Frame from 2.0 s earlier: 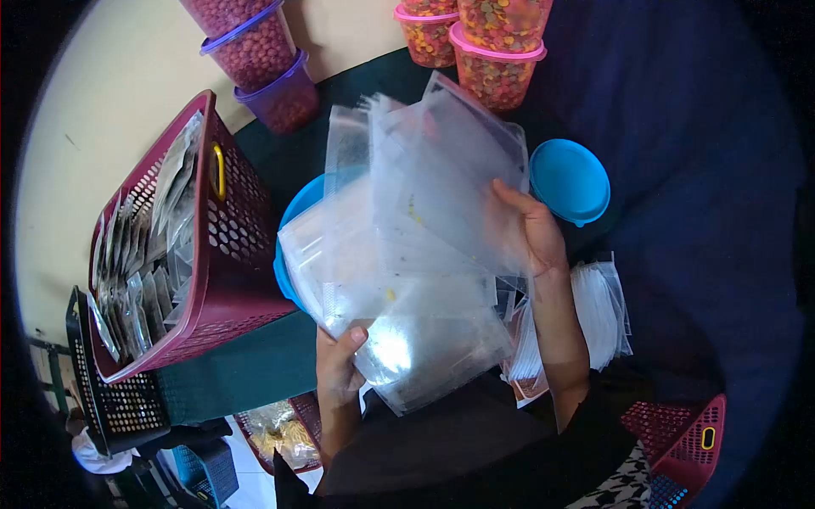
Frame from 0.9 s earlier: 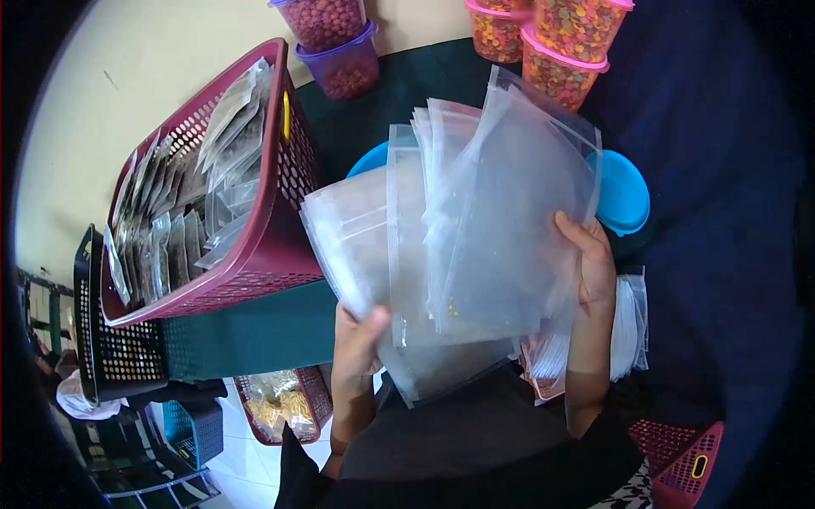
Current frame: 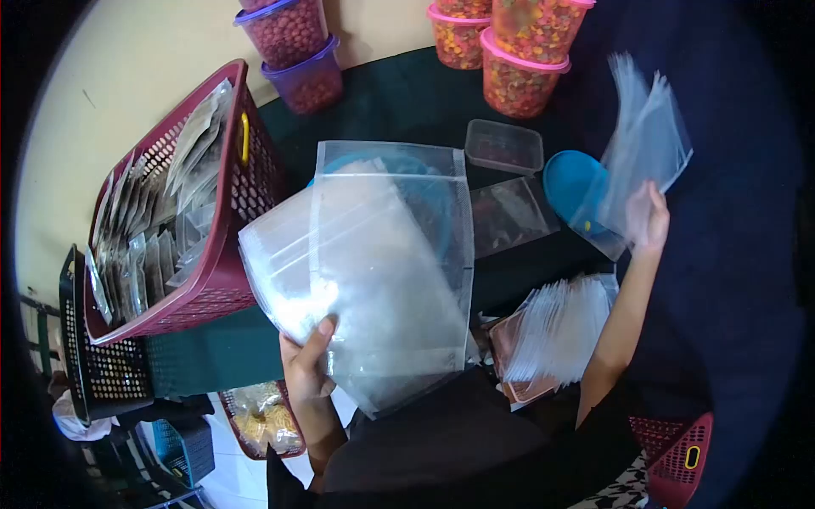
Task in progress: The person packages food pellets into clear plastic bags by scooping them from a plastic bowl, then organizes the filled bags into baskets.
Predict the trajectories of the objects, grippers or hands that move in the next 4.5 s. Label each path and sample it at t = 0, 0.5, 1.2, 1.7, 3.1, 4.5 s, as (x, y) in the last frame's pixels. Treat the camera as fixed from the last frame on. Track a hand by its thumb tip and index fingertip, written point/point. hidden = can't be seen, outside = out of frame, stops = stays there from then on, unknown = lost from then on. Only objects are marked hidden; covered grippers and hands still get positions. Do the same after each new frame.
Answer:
stack of large clear zip bags: (363, 274) (397, 278) (408, 297) (392, 292) (411, 278) hidden
bunch of smaller clear zip bags: (641, 153) (590, 186) stops
clear plastic pouch: hidden hidden hidden hidden (297, 285) (601, 169)
left hand: (328, 325)/(312, 294) (369, 321)/(352, 290) (368, 328)/(367, 298) (336, 321)/(330, 297) (309, 313)/(296, 262) (598, 147)/(593, 132)
right hand: (654, 183)/(646, 177) (594, 200)/(618, 196) (487, 283)/(488, 259) (516, 268)/(509, 248) (498, 284)/(486, 258) unknown

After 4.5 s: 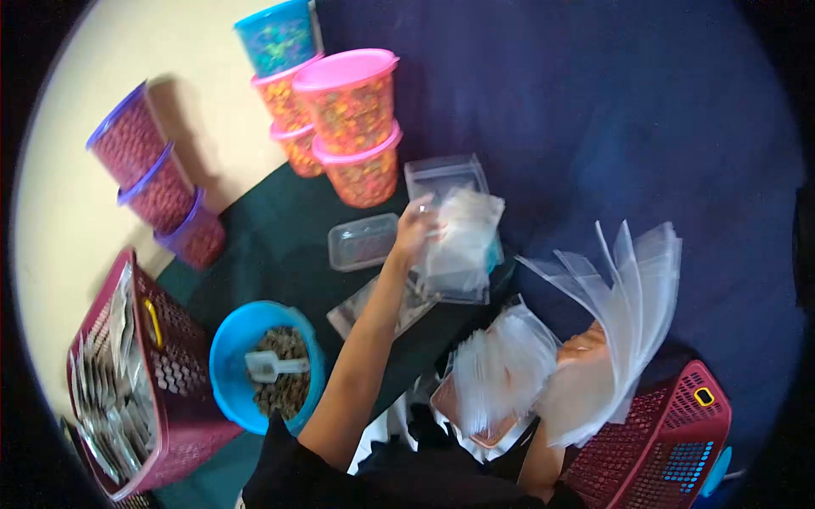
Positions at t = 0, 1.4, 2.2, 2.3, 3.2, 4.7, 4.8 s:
stack of large clear zip bags: hidden hidden (555, 327) hidden hidden (487, 325) (483, 326)
few clear plastic pouches: hidden (466, 287) (466, 291) (466, 288) (455, 248) hidden hidden
left hand: (435, 212)/(429, 197) (424, 300)/(429, 285) (430, 295)/(435, 272) (429, 296)/(432, 272) (447, 218)/(425, 216) (415, 331)/(420, 312) (400, 322)/(410, 302)

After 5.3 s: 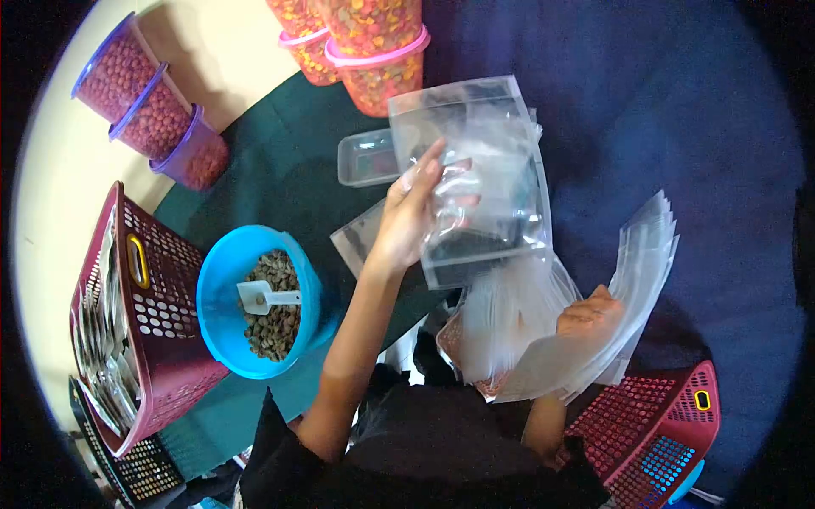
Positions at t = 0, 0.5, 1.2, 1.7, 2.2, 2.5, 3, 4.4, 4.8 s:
stack of large clear zip bags: (535, 277) (557, 283) (449, 267) (437, 258) (421, 259) (429, 258) (401, 251) (438, 276) (322, 359)
clear plastic pouch: (471, 181) (496, 169) hidden hidden hidden hidden hidden hidden hidden
left hand: (432, 166)/(440, 145) (457, 155)/(461, 156) (388, 274)/(395, 261) (368, 278)/(378, 266) (371, 281)/(363, 257) (386, 289)/(376, 261) (346, 276)/(344, 251) (384, 310)/(383, 286) (268, 391)/(197, 338)

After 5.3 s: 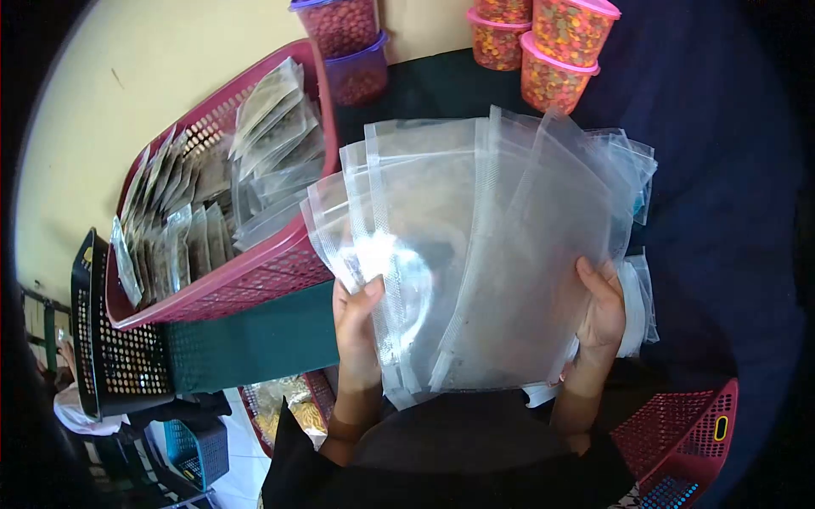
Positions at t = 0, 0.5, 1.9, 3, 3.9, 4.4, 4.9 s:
stack of large clear zip bags: (471, 255) (365, 273) (463, 243) (427, 241) (423, 238) (428, 238) (409, 229)
clear plastic pouch: hidden hidden hidden (569, 157) (576, 171) (570, 172) (593, 154)
left hand: (373, 290)/(364, 247) (319, 313)/(317, 274) (433, 270)/(392, 237) (384, 337)/(366, 288) (389, 322)/(361, 277) (393, 318)/(367, 272) (354, 323)/(351, 282)
right hand: (583, 260)/(576, 228) (677, 291)/(670, 288) (562, 221)/(543, 184) (650, 172)/(619, 161) (645, 188)/(618, 173) (643, 198)/(618, 182) (662, 161)/(646, 146)

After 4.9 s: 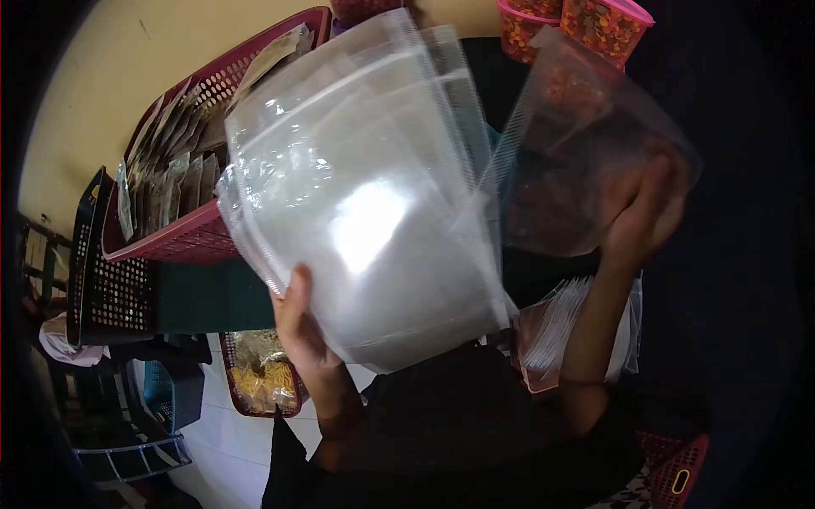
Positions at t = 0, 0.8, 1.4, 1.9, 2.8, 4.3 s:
stack of large clear zip bags: (367, 197) (378, 204) (560, 200) (526, 214) stops
bunch of smaller clear zip bags: (630, 191) (630, 191) (630, 191) (630, 191) (610, 185) (476, 331)
clear plastic pouch: (579, 146) (617, 191) hidden hidden hidden hidden
left hand: (283, 277)/(293, 238) (334, 258)/(307, 227) (459, 287)/(426, 216) (471, 287)/(448, 241) (485, 281)/(470, 249) (447, 308)/(464, 290)
right hand: (656, 162)/(639, 142) (553, 195)/(565, 190) (582, 241)/(581, 221) (594, 213)/(613, 207) (629, 190)/(627, 191) (497, 364)/(519, 342)

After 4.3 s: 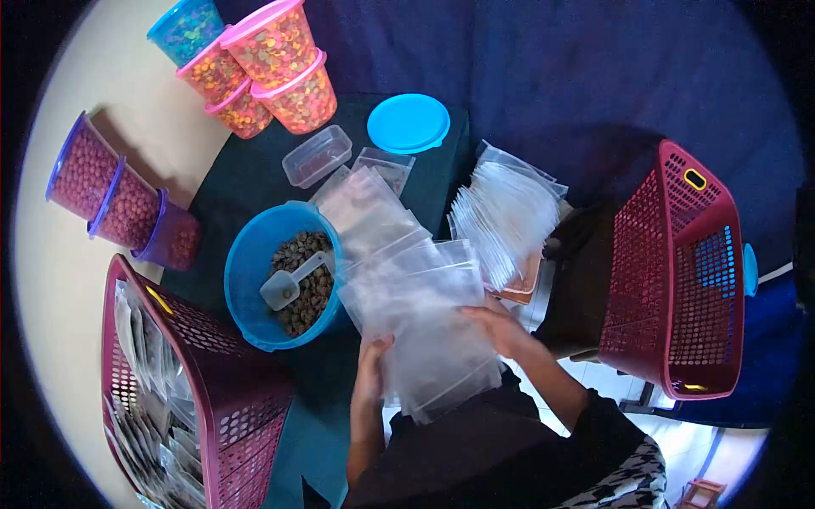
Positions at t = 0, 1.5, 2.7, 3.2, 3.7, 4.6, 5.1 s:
bunch of smaller clear zip bags: (423, 324) (690, 250) hidden hidden hidden hidden hidden
single clear zip bag: hidden hidden hidden (370, 217) (376, 181) (304, 481) (348, 505)
left hand: (386, 338)/(385, 314) (504, 297)/(479, 274) (391, 309)/(380, 300) (402, 277)/(383, 277) (387, 262)/(375, 266) outside/(250, 455) outside/(280, 505)
right hand: (461, 322)/(459, 291) (700, 254)/(703, 235) (566, 148)/(559, 125) (401, 219)/(408, 200) (408, 163)/(406, 165) (341, 441)/(342, 447) (357, 451)/(356, 448)

